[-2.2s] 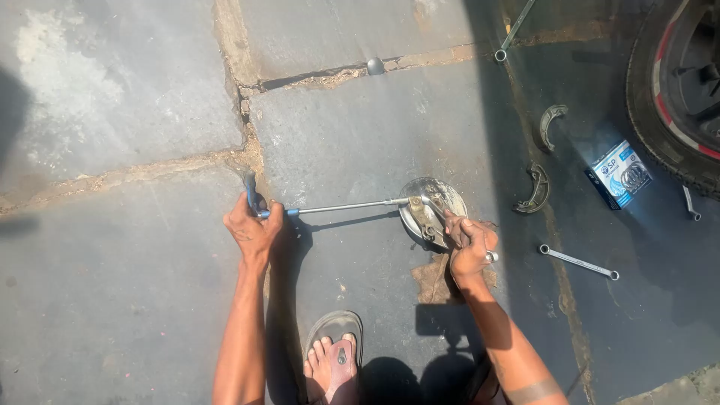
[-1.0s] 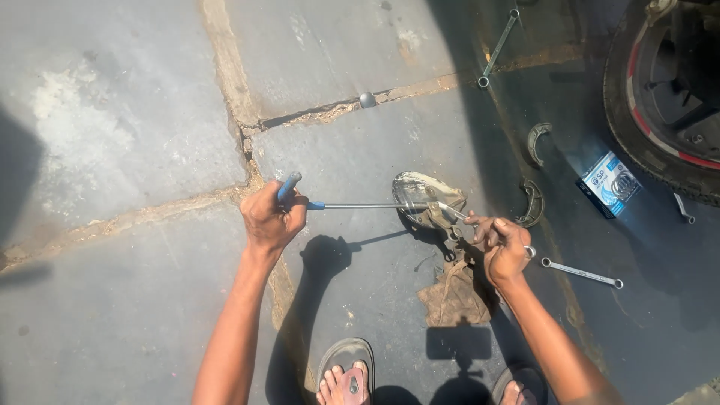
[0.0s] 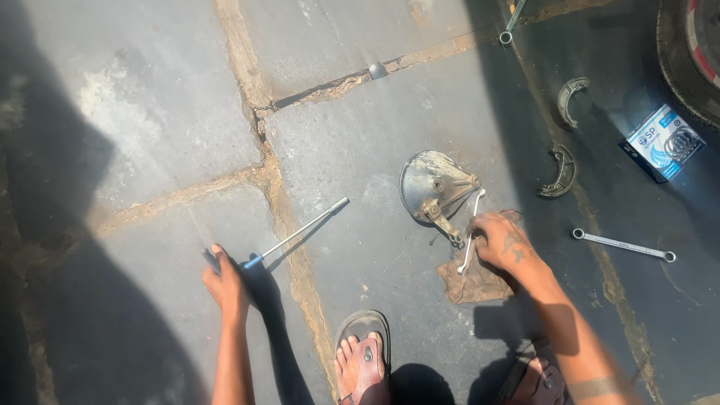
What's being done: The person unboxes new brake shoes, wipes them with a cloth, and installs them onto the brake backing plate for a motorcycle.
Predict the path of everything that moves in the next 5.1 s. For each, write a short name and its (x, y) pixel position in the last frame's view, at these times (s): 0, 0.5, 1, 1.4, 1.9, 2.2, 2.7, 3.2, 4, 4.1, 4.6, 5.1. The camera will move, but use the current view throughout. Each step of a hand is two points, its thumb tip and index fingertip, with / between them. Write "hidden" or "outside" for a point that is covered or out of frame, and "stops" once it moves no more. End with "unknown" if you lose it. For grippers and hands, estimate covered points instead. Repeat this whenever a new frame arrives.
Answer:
T-handle socket wrench with blue grip: (276, 247) (303, 239) stops
round metal brake backing plate: (435, 188) (427, 185) (443, 190) (434, 176) (411, 167) (406, 166) (393, 188) (399, 194) (381, 200) (376, 203) (382, 211) (382, 211)
blue and white brake shoe box: (663, 144) (663, 144) (663, 144) (663, 144) (663, 144) (663, 144) (663, 144) (663, 144) (663, 144) (663, 144) (663, 144) (601, 166)
left hand: (216, 246)/(235, 267) (312, 209)/(272, 176) (441, 209)/(422, 177) (404, 164)/(399, 197) (375, 153)/(385, 194) (370, 153)/(385, 191) (363, 166)/(379, 208) (370, 175)/(381, 215) (363, 199)/(363, 223) (364, 207)/(352, 227) (452, 276)/(439, 268) (591, 260)/(535, 173)
right hand: (480, 239)/(470, 230) (409, 229)/(436, 214) (481, 245)/(446, 220) (492, 208)/(452, 209) (434, 228)/(412, 237) (480, 210)/(445, 219) (453, 215)/(434, 240) (410, 237)/(400, 240) (428, 255)/(433, 234) (473, 258)/(488, 245) (587, 137)/(641, 151) (619, 185)/(589, 185)

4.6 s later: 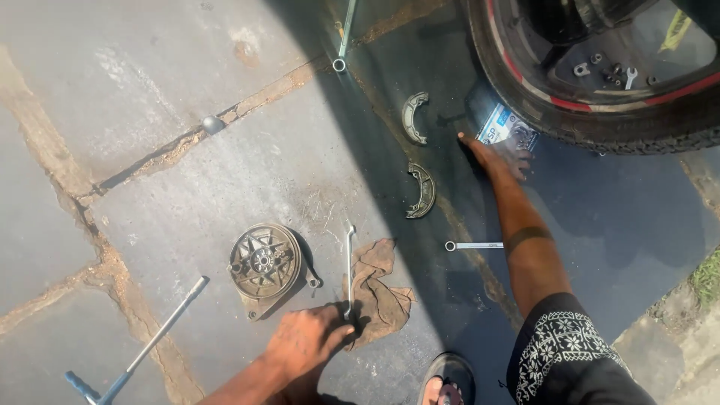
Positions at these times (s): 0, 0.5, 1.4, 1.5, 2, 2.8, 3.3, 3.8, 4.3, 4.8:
blue and white brake shoe box: (509, 130) (470, 175) (392, 318) (383, 318) (402, 326) (396, 306) (401, 308) (403, 306) (400, 300) (394, 303)
left hand: (350, 330)/(339, 318) (466, 296)/(396, 216) (424, 319)/(360, 276) (427, 333)/(357, 271) (424, 350)/(413, 291) (425, 319)/(374, 272) (426, 317)/(402, 293) (440, 324)/(409, 285) (439, 324)/(409, 284) (437, 315)/(401, 283)
right hand: (458, 137)/(508, 139) (488, 190)/(467, 187) (407, 317)/(396, 277) (406, 319)/(392, 285) (425, 329)/(403, 271) (416, 313)/(428, 294) (420, 305)/(415, 283) (416, 292)/(415, 289) (411, 283)/(413, 286) (401, 281)/(411, 284)

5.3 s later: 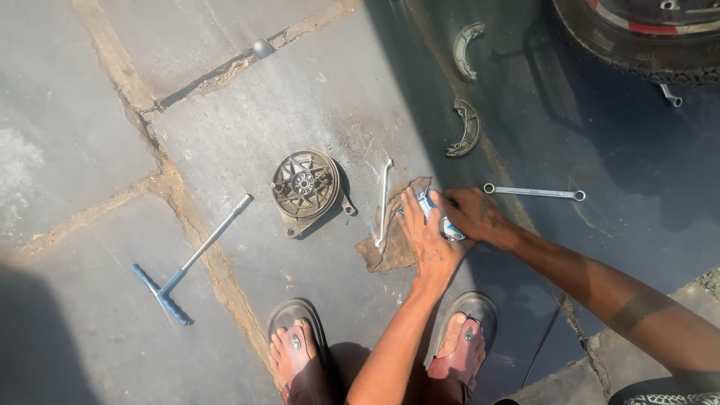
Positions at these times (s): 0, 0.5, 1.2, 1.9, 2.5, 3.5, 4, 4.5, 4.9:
blue and white brake shoe box: (439, 214) (433, 226) (432, 217) (460, 225) (456, 226) (443, 223) (433, 220) (434, 223) (443, 225)
left hand: (473, 239)/(435, 195) (469, 249)/(442, 206) (470, 245)/(439, 204) (464, 265)/(463, 211) (474, 262)/(463, 214) (473, 256)/(441, 213) (450, 235)/(442, 205) (454, 228)/(447, 203) (456, 222)/(449, 199)
right hand: (433, 198)/(444, 209) (425, 208)/(413, 189) (410, 179)/(422, 205) (463, 204)/(458, 187) (453, 211)/(458, 203) (454, 201)/(454, 188) (457, 217)/(457, 200) (455, 223)/(457, 213) (461, 219)/(470, 208)

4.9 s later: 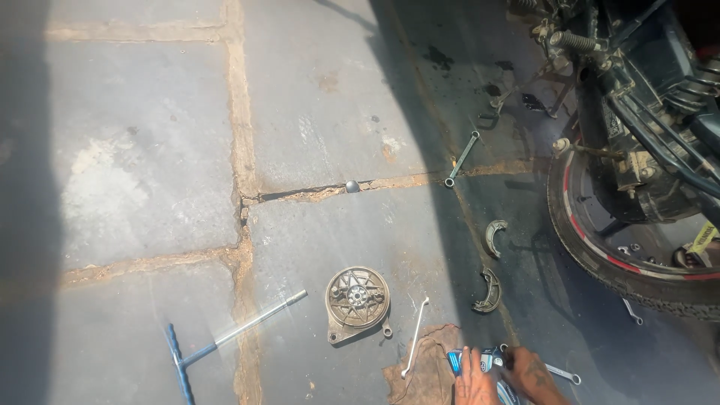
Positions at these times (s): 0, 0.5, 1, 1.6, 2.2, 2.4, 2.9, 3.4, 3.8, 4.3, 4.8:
blue and white brake shoe box: (484, 369) (478, 361) (492, 372) (481, 372) (488, 368) (496, 373) (494, 364) (505, 291) (473, 286) (464, 320) (451, 310)
left hand: (501, 365)/(494, 340) (505, 360)/(486, 331) (509, 363)/(482, 335) (504, 384)/(501, 376) (498, 372)/(497, 361) (495, 372)/(500, 345) (483, 404)/(544, 353) (507, 298)/(490, 247) (505, 267)/(442, 258) (466, 277)/(445, 284) (453, 272)/(430, 278)
right hand: (499, 366)/(505, 358) (496, 357)/(502, 350) (515, 372)/(519, 359) (491, 381)/(486, 359) (501, 371)/(497, 353) (501, 390)/(493, 371) (516, 388)/(514, 364) (492, 333)/(488, 318) (472, 336)/(480, 331) (457, 363)/(462, 352) outside

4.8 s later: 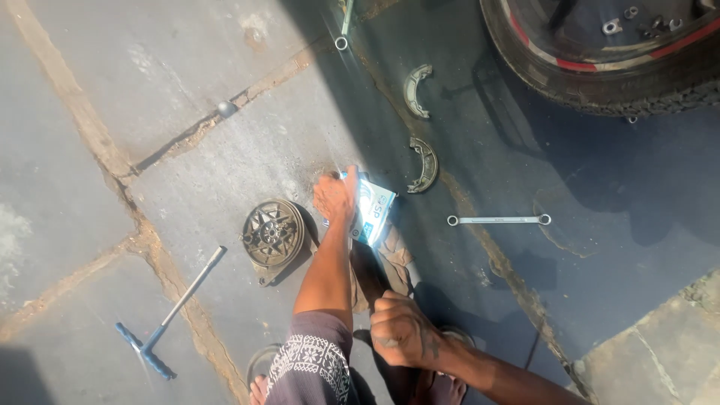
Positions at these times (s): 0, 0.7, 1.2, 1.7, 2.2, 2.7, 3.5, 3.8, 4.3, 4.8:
blue and white brake shoe box: (368, 209) (376, 212) (380, 224) (373, 236) (385, 229) (398, 239) (385, 228) (434, 296) (486, 345) (516, 389)
pair of new brake shoes in plastic wrap: hidden hidden hidden hidden hidden hidden (485, 230) (480, 229) (466, 224) (378, 278)
left hand: (357, 172)/(343, 182) (378, 267)/(417, 212) (380, 265)/(359, 206) (386, 272)/(348, 233) (392, 274)/(358, 229) (390, 298)/(361, 245) (382, 272)/(385, 200) (406, 332)/(420, 276) (458, 361)/(460, 273) (327, 252)/(375, 233)
right hand: (372, 311)/(388, 316) (434, 260)/(439, 241) (446, 245)/(451, 223) (368, 250)/(373, 222) (397, 223)/(393, 217) (425, 205)/(404, 215) (496, 243)/(484, 235) (479, 252)/(474, 242) (474, 254)/(468, 242) (433, 276)/(436, 269)

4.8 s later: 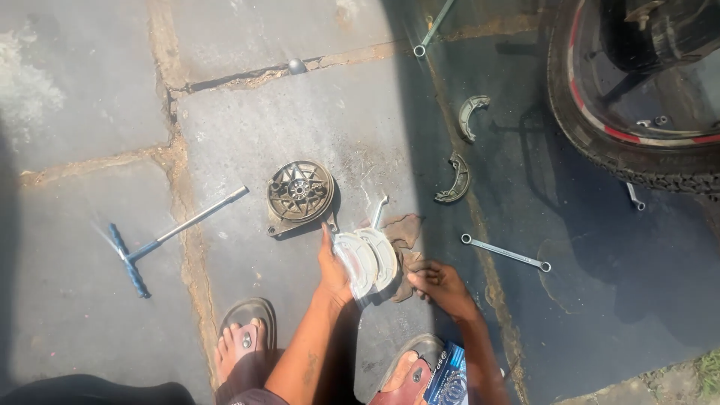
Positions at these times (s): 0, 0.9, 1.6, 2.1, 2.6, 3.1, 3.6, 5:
pair of new brake shoes in plastic wrap: (364, 261) (387, 274) (377, 312) (383, 300) (386, 304) (360, 296) (320, 284) (302, 291)
left hand: (325, 223)/(373, 221) (400, 264)/(400, 247) (364, 296)/(346, 306) (367, 277)/(366, 297) (367, 278)/(374, 290) (314, 269)/(367, 260) (268, 266)/(318, 237) (252, 275)/(305, 242)
right hand: (410, 277)/(411, 273) (523, 250)/(525, 249) unknown

